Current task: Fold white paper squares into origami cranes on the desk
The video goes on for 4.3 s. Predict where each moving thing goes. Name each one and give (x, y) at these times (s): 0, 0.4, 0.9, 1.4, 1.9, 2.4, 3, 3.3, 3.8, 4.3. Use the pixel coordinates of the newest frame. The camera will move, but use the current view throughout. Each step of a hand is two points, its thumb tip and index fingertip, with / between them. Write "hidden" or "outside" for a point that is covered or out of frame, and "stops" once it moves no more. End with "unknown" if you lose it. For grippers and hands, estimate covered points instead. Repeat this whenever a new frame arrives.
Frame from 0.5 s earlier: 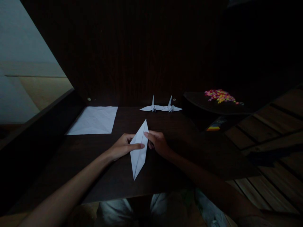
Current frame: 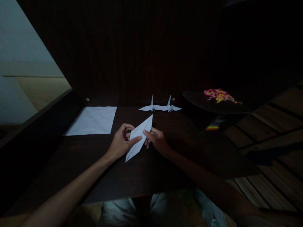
partly folded white origami paper: (139, 137) (140, 135) (142, 130) (143, 132) (145, 130) (146, 129) (145, 133) (146, 137) (146, 140) (147, 142)
left hand: (142, 138)/(134, 130) (141, 137)/(135, 131) (140, 139)/(141, 133) (141, 143)/(145, 132) (140, 142)/(145, 130) (140, 141)/(145, 132) (139, 137)/(142, 133) (141, 139)/(144, 136) (145, 144)/(145, 142) (145, 146)/(144, 146)
right hand: (143, 132)/(143, 135) (143, 131)/(144, 133) (143, 131)/(143, 131) (143, 132)/(144, 130) (143, 133)/(145, 131) (144, 134)/(149, 130) (143, 134)/(154, 128) (143, 135)/(145, 131) (145, 132)/(147, 133) (146, 132)/(149, 134)

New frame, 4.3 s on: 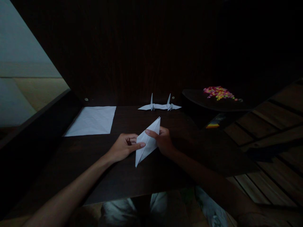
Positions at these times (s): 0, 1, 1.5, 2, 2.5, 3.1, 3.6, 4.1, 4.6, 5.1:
partly folded white origami paper: (147, 141) (146, 140) (146, 141) (145, 142) (148, 138) (149, 134) stops
left hand: (146, 146)/(144, 146) (138, 134)/(139, 142) (141, 138)/(143, 140) (143, 141)/(142, 142) (142, 138)/(144, 140) (142, 140)/(143, 137) (141, 140)/(142, 137) (141, 139)/(143, 136) (141, 139)/(139, 139) (143, 141)/(143, 138)
right hand: (146, 131)/(149, 133) (144, 136)/(144, 135) (145, 139)/(143, 136) (144, 141)/(142, 138) (143, 136)/(147, 137) (150, 131)/(151, 130) (155, 128)/(155, 128) (156, 128)/(156, 129) (155, 128)/(156, 129) (152, 130)/(152, 130)

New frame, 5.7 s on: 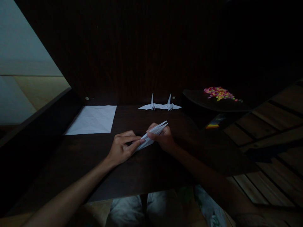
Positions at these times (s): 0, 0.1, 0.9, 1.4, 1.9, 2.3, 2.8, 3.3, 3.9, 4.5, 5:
partly folded white origami paper: (150, 137) (149, 137) (148, 139) (141, 133) (143, 129) (146, 130) (150, 133) (149, 131) (148, 130) (145, 131) (144, 136)
left hand: (144, 141)/(145, 141) (143, 141)/(145, 142) (144, 141)/(144, 142) (140, 134)/(138, 129) (138, 134)/(139, 132) (140, 138)/(145, 130) (139, 142)/(149, 130) (137, 146)/(148, 127) (141, 148)/(146, 131) (143, 141)/(146, 135) (147, 144)/(144, 138)
right hand: (148, 136)/(148, 134) (145, 140)/(146, 136) (144, 138)/(145, 136) (145, 133)/(146, 134) (142, 136)/(144, 136) (146, 132)/(145, 134) (154, 127)/(153, 132) (157, 122)/(156, 130) (157, 128)/(154, 124) (147, 130)/(148, 127) (143, 132)/(148, 129)

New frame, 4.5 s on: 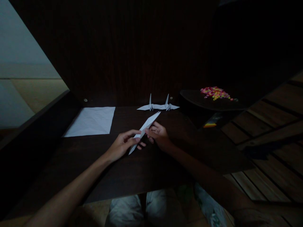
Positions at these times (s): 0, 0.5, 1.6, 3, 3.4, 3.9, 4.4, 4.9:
partly folded white origami paper: (143, 131) (143, 136) (142, 134) (138, 136) (137, 136) (138, 138) (139, 137) (138, 135)
left hand: (141, 141)/(144, 135) (145, 143)/(143, 138) (142, 141)/(140, 141) (131, 138)/(138, 136) (132, 139)/(138, 136) (135, 141)/(141, 137) (133, 140)/(140, 136) (133, 139)/(138, 136)
right hand: (145, 130)/(146, 127) (142, 133)/(146, 129) (148, 127)/(150, 137) (142, 139)/(142, 135) (141, 140)/(140, 137) (142, 141)/(139, 138) (143, 139)/(142, 138) (143, 137)/(142, 133)

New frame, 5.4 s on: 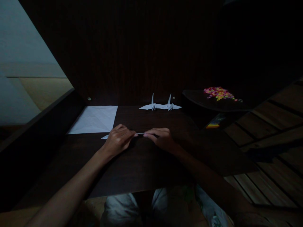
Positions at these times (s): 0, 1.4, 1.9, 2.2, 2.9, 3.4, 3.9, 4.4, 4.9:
left hand: (136, 137)/(137, 135) (141, 142)/(146, 129) (137, 131)/(144, 131) (139, 132)/(141, 126) (143, 138)/(138, 131) (142, 136)/(136, 130) (144, 138)/(136, 131) (140, 136)/(135, 129) (141, 135)/(136, 128)
right hand: (145, 136)/(144, 136) (142, 136)/(143, 134) (143, 136)/(144, 134) (145, 134)/(145, 132) (144, 133)/(144, 132) (144, 132)/(145, 130) (144, 133)/(144, 131) (143, 135)/(144, 131) (145, 133)/(146, 130)

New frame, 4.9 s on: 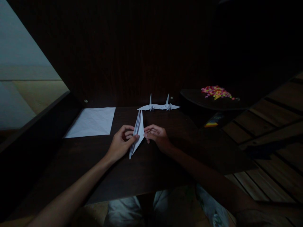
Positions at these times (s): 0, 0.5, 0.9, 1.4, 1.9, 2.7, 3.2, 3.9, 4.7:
partly folded white origami paper: (138, 134) (140, 135) (142, 137) (142, 138) (141, 138) (146, 133) (145, 134) (141, 135) (138, 131)
left hand: (140, 137)/(135, 130) (142, 141)/(137, 133) (143, 143)/(140, 137) (145, 144)/(140, 138) (143, 142)/(140, 138) (140, 140)/(140, 136) (139, 139)/(141, 136) (133, 138)/(140, 134) (125, 133)/(133, 130)
right hand: (143, 135)/(145, 131) (142, 136)/(145, 133) (144, 135)/(147, 136) (149, 130)/(146, 138) (145, 131)/(148, 132) (144, 138)/(145, 132) (144, 136)/(143, 134) (143, 140)/(142, 136) (146, 133)/(146, 134)

